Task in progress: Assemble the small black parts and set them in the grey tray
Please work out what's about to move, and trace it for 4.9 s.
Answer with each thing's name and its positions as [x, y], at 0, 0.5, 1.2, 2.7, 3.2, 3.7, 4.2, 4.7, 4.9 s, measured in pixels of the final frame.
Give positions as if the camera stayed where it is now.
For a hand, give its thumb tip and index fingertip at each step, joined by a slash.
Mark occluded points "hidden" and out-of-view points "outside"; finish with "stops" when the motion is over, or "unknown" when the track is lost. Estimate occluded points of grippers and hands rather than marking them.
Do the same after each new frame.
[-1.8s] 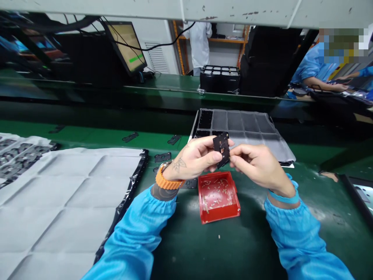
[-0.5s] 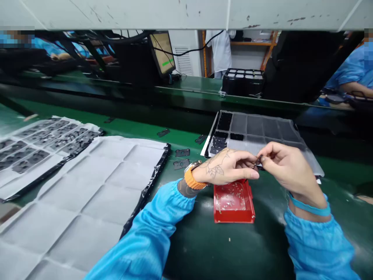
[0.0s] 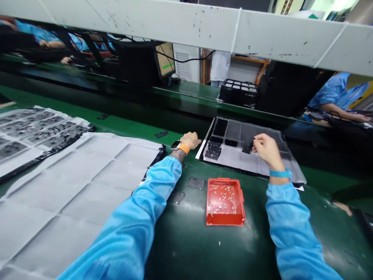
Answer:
small black plastic plate: [248, 145] [229, 144] [231, 145] [233, 146] [233, 146] hidden hidden hidden hidden
small black plastic plate: [161, 134] [161, 134] [161, 134] [161, 134] [178, 142] [225, 150] [236, 136] [232, 139] [232, 141]
left hand: [208, 143]/[207, 140] [202, 144]/[198, 142] unknown
right hand: [250, 140]/[249, 142] [226, 142]/[228, 139] [229, 148]/[230, 144] [256, 147]/[254, 144] unknown

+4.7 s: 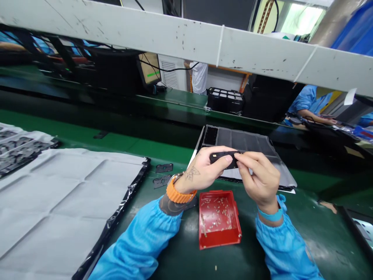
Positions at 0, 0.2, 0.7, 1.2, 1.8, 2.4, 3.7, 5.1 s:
small black plastic plate: [225, 159] [224, 161] [229, 163] [210, 165] [216, 168] [215, 171] [255, 166] [237, 168]
left hand: [235, 157]/[240, 155] [236, 158]/[241, 156] [235, 158]/[239, 158] [228, 163]/[226, 161] [233, 168]/[240, 163] [230, 172]/[240, 166] [237, 167]/[234, 167] [233, 154]/[232, 158]
right hand: [241, 161]/[231, 157] [240, 162]/[232, 161] [241, 164]/[235, 165] [229, 188]/[233, 194] [233, 171]/[223, 166] [232, 171]/[223, 172] [247, 165]/[247, 159] [245, 157]/[244, 159]

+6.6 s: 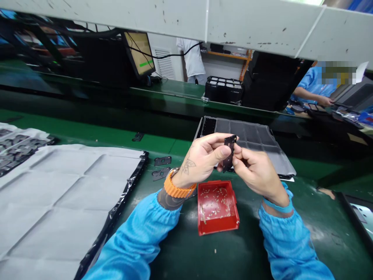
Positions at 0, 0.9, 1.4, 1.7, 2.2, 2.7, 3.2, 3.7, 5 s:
small black plastic plate: [229, 152] [229, 154] [235, 161] [237, 163] [235, 165] [221, 145] [219, 153] [222, 151] [221, 149]
left hand: [233, 147]/[236, 140] [233, 150]/[237, 141] [242, 161]/[234, 156] [245, 170]/[237, 162] [244, 168]/[235, 163] [227, 141]/[224, 127] [221, 143]/[218, 143] [222, 151]/[220, 146] [219, 151]/[220, 145]
right hand: [233, 161]/[237, 170] [233, 162]/[239, 172] [241, 154]/[239, 156] [241, 158]/[241, 163] [240, 160]/[242, 164] [237, 150]/[235, 146] [294, 141]/[292, 137] [321, 149]/[318, 146] [308, 156]/[303, 155]

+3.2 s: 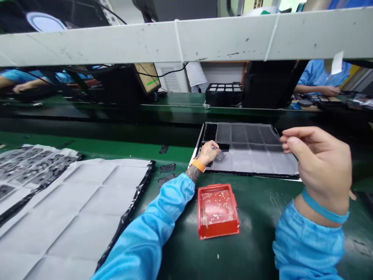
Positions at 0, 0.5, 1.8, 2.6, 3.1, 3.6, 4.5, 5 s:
small black plastic plate: [164, 149] [164, 149] [164, 149] [164, 149] [164, 149] [185, 141] [197, 160] [193, 162]
left hand: [222, 145]/[220, 146] [224, 153]/[223, 149] [222, 153]/[222, 148] [226, 157]/[226, 150] [220, 150]/[218, 144] [197, 140]/[194, 137] [214, 162]/[222, 158] [211, 163]/[218, 161]
right hand: [285, 138]/[282, 134] [311, 144]/[308, 141] [299, 153]/[293, 152] [295, 153]/[290, 152] unknown

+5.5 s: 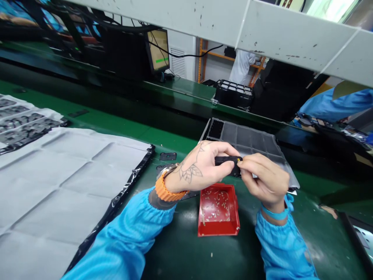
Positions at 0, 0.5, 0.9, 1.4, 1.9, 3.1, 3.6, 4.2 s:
small black plastic plate: [228, 162] [227, 159] [229, 161] [235, 156] [244, 159] [240, 160] [243, 162] [248, 156]
left hand: [233, 164]/[239, 162] [228, 159]/[236, 156] [228, 161]/[236, 158] [228, 158]/[238, 147] [238, 164]/[244, 154] [235, 165]/[245, 156] [234, 167]/[246, 157] [232, 156]/[237, 146]
right hand: [243, 166]/[236, 169] [241, 163]/[233, 160] [242, 164]/[235, 166] [245, 191]/[249, 199] [251, 167]/[244, 165] [242, 167]/[232, 163] [243, 167]/[234, 161] [254, 174]/[256, 176]

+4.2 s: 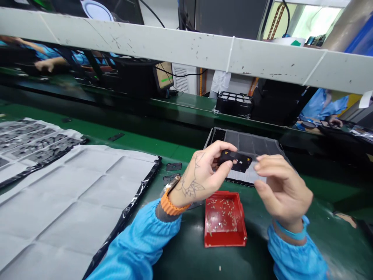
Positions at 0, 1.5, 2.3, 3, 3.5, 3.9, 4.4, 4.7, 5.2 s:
small black plastic plate: [235, 161] [238, 162] [241, 164] [229, 162] [230, 167] [232, 168] [230, 161] [231, 162] [239, 167]
left hand: [232, 163]/[236, 153] [233, 161]/[238, 156] [236, 157]/[239, 157] [229, 155]/[230, 148] [231, 159]/[237, 153] [235, 161]/[241, 157] [232, 163]/[235, 143] [234, 167]/[238, 147] [238, 175]/[249, 160]
right hand: [254, 178]/[254, 180] [244, 162]/[239, 158] [247, 159]/[242, 159] [241, 163]/[235, 163] [240, 178]/[238, 183] [240, 179]/[245, 185] [237, 173]/[237, 181] [239, 176]/[237, 183] [237, 182]/[247, 187]

